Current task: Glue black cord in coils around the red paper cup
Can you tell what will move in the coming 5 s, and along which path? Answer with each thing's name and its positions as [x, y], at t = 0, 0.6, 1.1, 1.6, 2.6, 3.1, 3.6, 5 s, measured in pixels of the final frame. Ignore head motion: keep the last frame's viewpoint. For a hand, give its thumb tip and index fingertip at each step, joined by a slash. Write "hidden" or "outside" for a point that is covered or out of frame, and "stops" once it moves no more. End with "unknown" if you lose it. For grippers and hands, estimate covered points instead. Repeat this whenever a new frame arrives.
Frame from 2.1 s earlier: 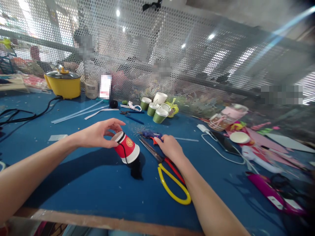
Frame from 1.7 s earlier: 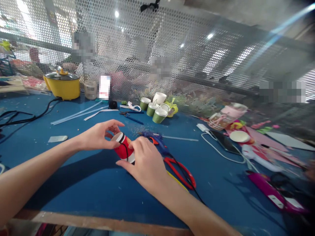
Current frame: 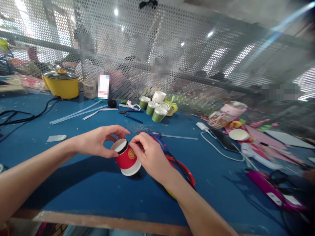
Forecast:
red paper cup: [127, 158] [126, 159] [124, 159] [124, 159] [125, 159] [125, 157] [122, 160] [124, 141]
left hand: [117, 154]/[129, 136] [117, 155]/[129, 136] [118, 159]/[129, 136] [124, 159]/[129, 143] [121, 160]/[131, 141] [121, 159]/[131, 137] [120, 151]/[129, 136] [116, 140]/[125, 127]
right hand: [133, 143]/[132, 148] [131, 143]/[131, 147] [131, 142]/[131, 146] [131, 143]/[131, 148] [132, 143]/[133, 147] [133, 142]/[134, 147] [130, 145]/[129, 149] [161, 142]/[164, 144]

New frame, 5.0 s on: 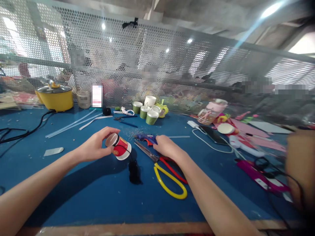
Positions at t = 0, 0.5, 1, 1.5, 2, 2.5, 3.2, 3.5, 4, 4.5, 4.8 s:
blue hot glue gun: [148, 138] [147, 132] [147, 130] [144, 144] [144, 143] [144, 145] [145, 143] [145, 142] [144, 142] [143, 146] [143, 145]
right hand: [155, 144]/[157, 145] [150, 141]/[150, 142] [139, 140]/[140, 147] [138, 151]/[141, 158] [139, 151]/[140, 157] [139, 151]/[139, 154] [139, 151]/[143, 159] [140, 148]/[142, 157] [140, 148]/[142, 157] [138, 152]/[140, 160] [138, 152]/[142, 161]

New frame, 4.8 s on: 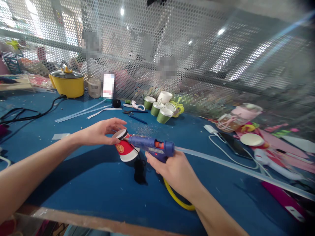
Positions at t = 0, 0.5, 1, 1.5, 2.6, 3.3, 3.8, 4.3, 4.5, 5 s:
red paper cup: [126, 147] [126, 147] [126, 147] [126, 147] [126, 147] [126, 147] [125, 146] [125, 147] [123, 148] [127, 155]
blue hot glue gun: [156, 146] [157, 141] [157, 141] [158, 142] [154, 147] [158, 139] [158, 129] [152, 133] [161, 138] [161, 138]
left hand: [120, 141]/[127, 126] [118, 142]/[126, 127] [118, 142]/[126, 127] [119, 143]/[127, 127] [119, 142]/[127, 126] [119, 143]/[127, 128] [117, 142]/[125, 126] [118, 142]/[125, 126] [118, 144]/[126, 127] [120, 151]/[130, 133]
right hand: [148, 152]/[152, 163] [149, 147]/[152, 156] [150, 148]/[152, 157] [150, 150]/[152, 158] [147, 155]/[150, 166] [149, 146]/[153, 157] [155, 133]/[156, 141] [149, 135]/[153, 141] [128, 150]/[133, 149] [137, 144]/[141, 148]

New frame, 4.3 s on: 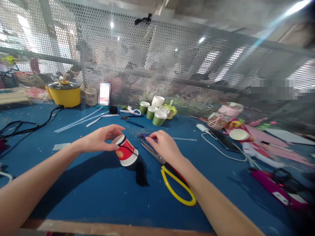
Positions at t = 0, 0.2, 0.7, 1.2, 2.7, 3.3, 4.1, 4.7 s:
red paper cup: [125, 151] [124, 151] [129, 157] [131, 160] [131, 165] [129, 165] [129, 165] [128, 161]
black cord bundle: [141, 174] [141, 175] [142, 176] [141, 179] [142, 183] [143, 183] [142, 183] [142, 180]
blue hot glue gun: [149, 136] [158, 139] stops
left hand: [119, 147]/[124, 131] [119, 148]/[125, 132] [121, 154]/[129, 137] [123, 157]/[131, 140] [120, 160]/[134, 145] [125, 161]/[134, 146] [124, 164]/[136, 145] [122, 160]/[133, 143]
right hand: [147, 138]/[150, 143] [129, 153]/[133, 152] [137, 147]/[140, 150] [139, 144]/[140, 149] [135, 148]/[136, 152] [137, 150]/[136, 154] [135, 147]/[135, 151] [136, 147]/[136, 151]

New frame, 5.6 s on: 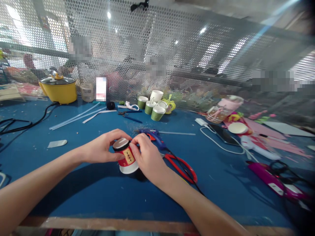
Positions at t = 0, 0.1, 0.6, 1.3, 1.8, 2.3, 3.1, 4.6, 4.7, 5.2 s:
red paper cup: [126, 157] [126, 157] [125, 158] [122, 138] [122, 140] [124, 144] [124, 145] stops
blue hot glue gun: [154, 135] [154, 135] [154, 135] [154, 135] [154, 130] [153, 124] [151, 139] stops
left hand: [124, 155]/[132, 142] [124, 154]/[132, 142] [124, 151]/[129, 143] [116, 137]/[122, 126] [116, 139]/[122, 126] [119, 139]/[122, 128] [119, 139]/[120, 128] [117, 143]/[121, 129] stops
right hand: [132, 143]/[133, 147] [132, 143]/[132, 148] [131, 145]/[131, 150] [153, 128]/[151, 135] [156, 139]/[155, 135] [148, 132]/[150, 135] [145, 147]/[152, 157] stops

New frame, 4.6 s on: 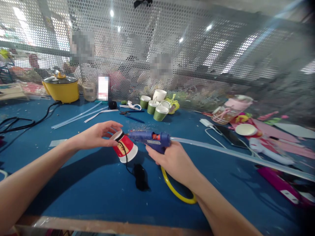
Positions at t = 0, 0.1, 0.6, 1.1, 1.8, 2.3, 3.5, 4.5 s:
black cord bundle: [141, 178] [141, 178] [141, 178] [141, 178] [141, 178] [141, 178] [141, 178] [134, 178]
blue hot glue gun: [153, 138] [153, 138] [154, 139] [154, 141] [150, 144] [153, 136] [150, 132] [154, 133]
right hand: [149, 146]/[154, 157] [148, 146]/[154, 158] [147, 147]/[155, 158] [148, 149]/[155, 159] [146, 152]/[149, 161] [147, 145]/[156, 156] [154, 133]/[159, 139] [134, 144]/[133, 149]

